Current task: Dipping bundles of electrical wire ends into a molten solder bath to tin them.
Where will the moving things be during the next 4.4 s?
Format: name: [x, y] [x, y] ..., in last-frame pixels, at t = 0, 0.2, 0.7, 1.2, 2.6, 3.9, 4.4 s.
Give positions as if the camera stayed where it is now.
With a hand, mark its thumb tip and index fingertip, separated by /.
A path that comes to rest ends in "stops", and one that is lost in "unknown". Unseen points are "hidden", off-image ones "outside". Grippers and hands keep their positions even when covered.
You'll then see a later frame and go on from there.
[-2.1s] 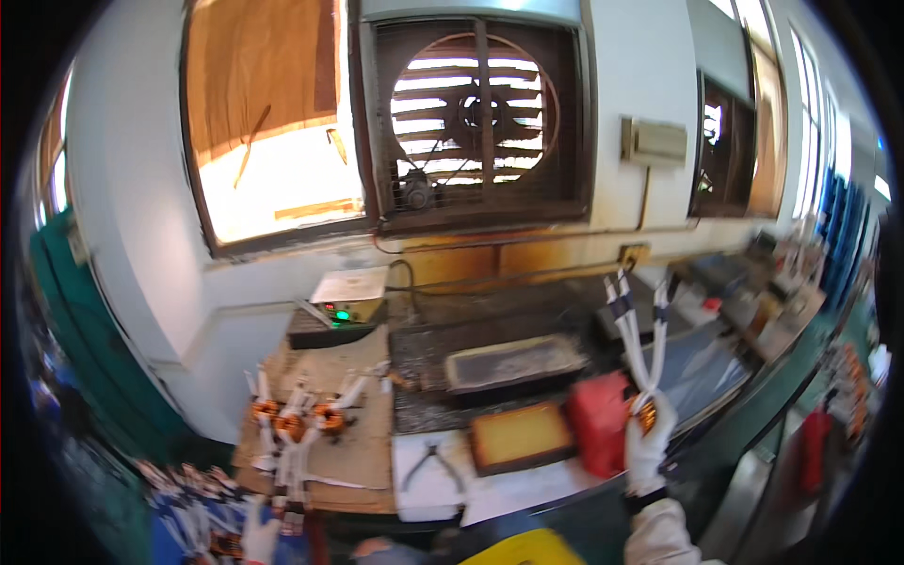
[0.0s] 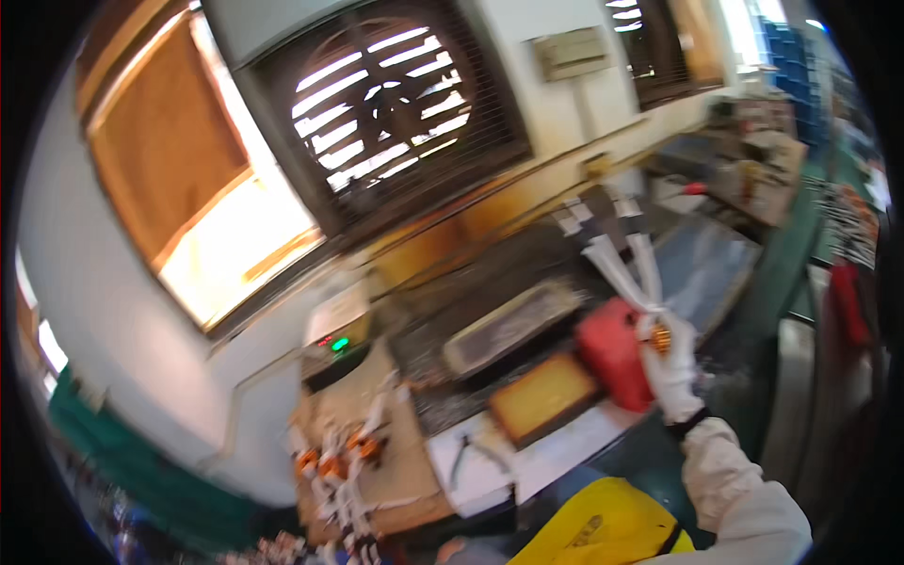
copper coil with white wire leads: [658, 336] [668, 341] [665, 342] [664, 337] [729, 312] hidden hidden
left hand: [368, 558]/[355, 536] [352, 557]/[329, 537] [353, 555]/[333, 538] [356, 551]/[338, 532] [354, 548]/[333, 531] [322, 439]/[312, 412] [359, 440]/[345, 418]
right hand: [655, 340]/[663, 317] [663, 347]/[676, 317] [657, 349]/[675, 317] [658, 341]/[672, 311] [720, 320]/[726, 297] unknown

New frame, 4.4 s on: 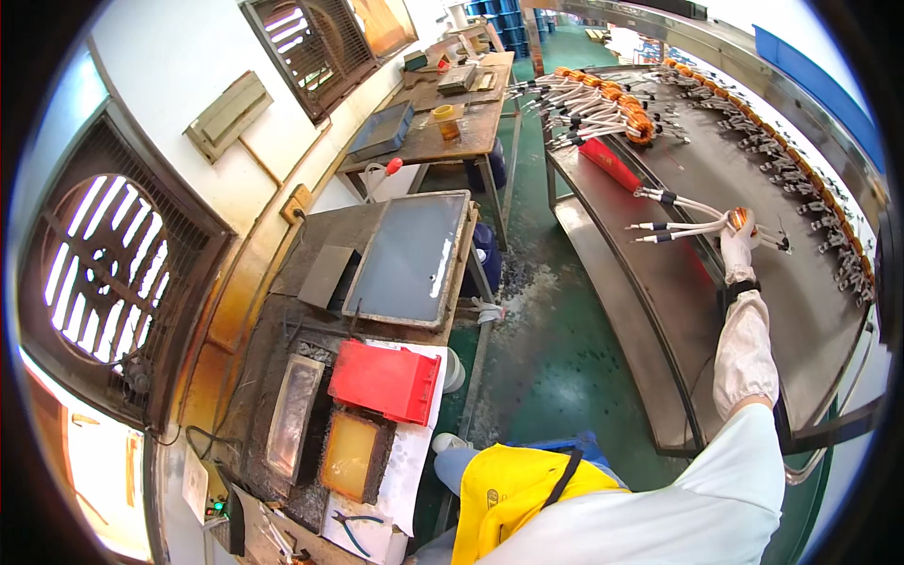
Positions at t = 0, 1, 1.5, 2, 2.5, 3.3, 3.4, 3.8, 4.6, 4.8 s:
copper coil with white wire leads: [737, 220] [665, 171] stops
copper coil with white wire leads: outside outside outside outside outside outside outside outside [366, 527] [395, 500]
left hand: outside/[278, 561] outside outside outside outside outside outside outside [404, 511]/[407, 499] [429, 491]/[426, 491]

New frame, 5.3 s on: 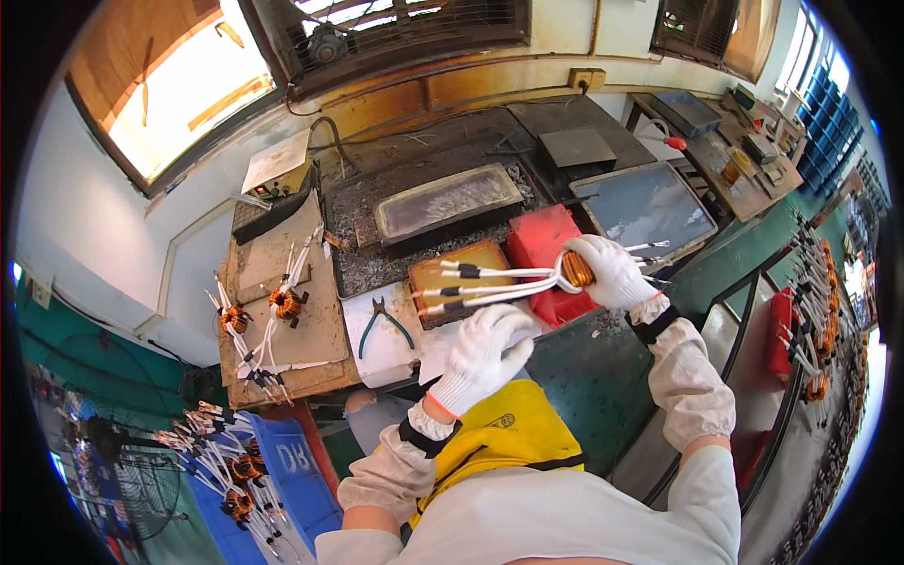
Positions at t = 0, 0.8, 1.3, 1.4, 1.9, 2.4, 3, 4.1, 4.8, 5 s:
copper coil with white wire leads: [576, 268] [577, 252] [575, 254] [575, 253] [576, 255] [574, 255] [568, 253] [565, 256] [569, 248] [562, 237]
left hand: [524, 343]/[526, 323] [531, 267]/[530, 246] [529, 268]/[530, 248] [528, 267]/[530, 247] [530, 266]/[527, 256] [528, 267]/[527, 261] [524, 269]/[525, 263] [525, 271]/[524, 266] [530, 238]/[527, 234] [531, 224]/[526, 221]
right hand: [584, 276]/[571, 248] [585, 264]/[575, 230] [585, 264]/[568, 234] [583, 264]/[566, 236] [579, 267]/[567, 238] [581, 265]/[565, 238] [572, 264]/[560, 237] [568, 264]/[558, 239] [578, 260]/[566, 227] [569, 250]/[559, 218]

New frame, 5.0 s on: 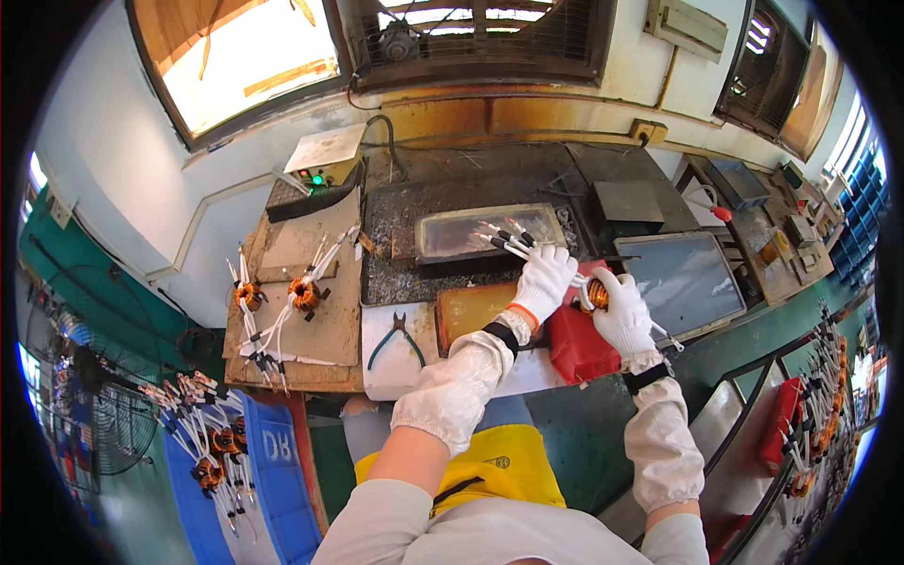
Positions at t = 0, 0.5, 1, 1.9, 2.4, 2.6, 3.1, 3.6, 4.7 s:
copper coil with white wire leads: [597, 294] [590, 279] stops
right hand: [600, 307]/[598, 273] [594, 290]/[592, 263] [590, 286]/[591, 266] stops

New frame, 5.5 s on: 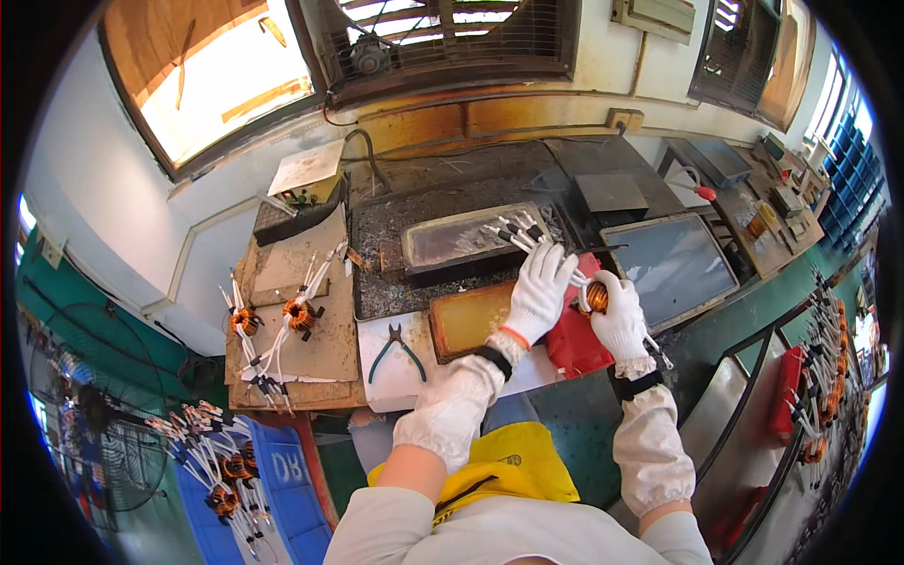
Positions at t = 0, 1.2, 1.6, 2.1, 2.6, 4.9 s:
copper coil with white wire leads: [596, 297] [629, 321] [620, 318] [631, 325] stops
left hand: [566, 281]/[570, 259] [407, 392]/[406, 382] [398, 387]/[396, 382] [413, 394]/[404, 387] [406, 390]/[404, 384] [400, 389]/[401, 385]
right hand: [600, 310]/[600, 278] [621, 328]/[653, 311] [613, 323]/[645, 309] [621, 312]/[638, 306] [620, 327]/[650, 313] [618, 332]/[652, 317]

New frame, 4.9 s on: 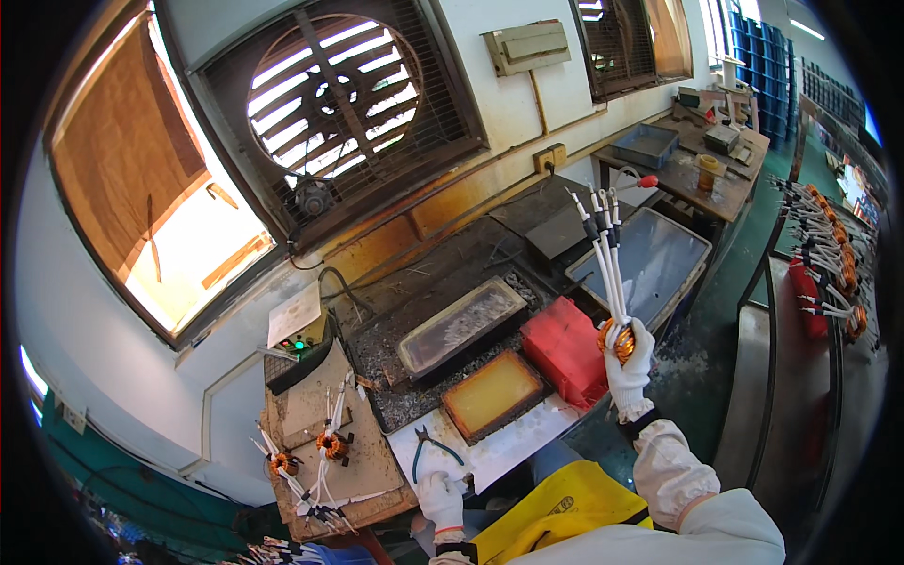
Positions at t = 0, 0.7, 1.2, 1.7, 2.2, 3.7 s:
copper coil with white wire leads: [619, 339] [613, 343] [615, 350] [618, 338] [674, 326] [857, 420]
left hand: [446, 480]/[445, 477] [521, 371]/[536, 349] [623, 318]/[617, 286] [635, 394]/[633, 356] [569, 466]/[565, 442] [572, 495]/[573, 482]
right hand: [615, 349]/[636, 321] [604, 353]/[630, 321] [598, 353]/[625, 323] [603, 348]/[627, 324] [675, 335]/[679, 307] unknown

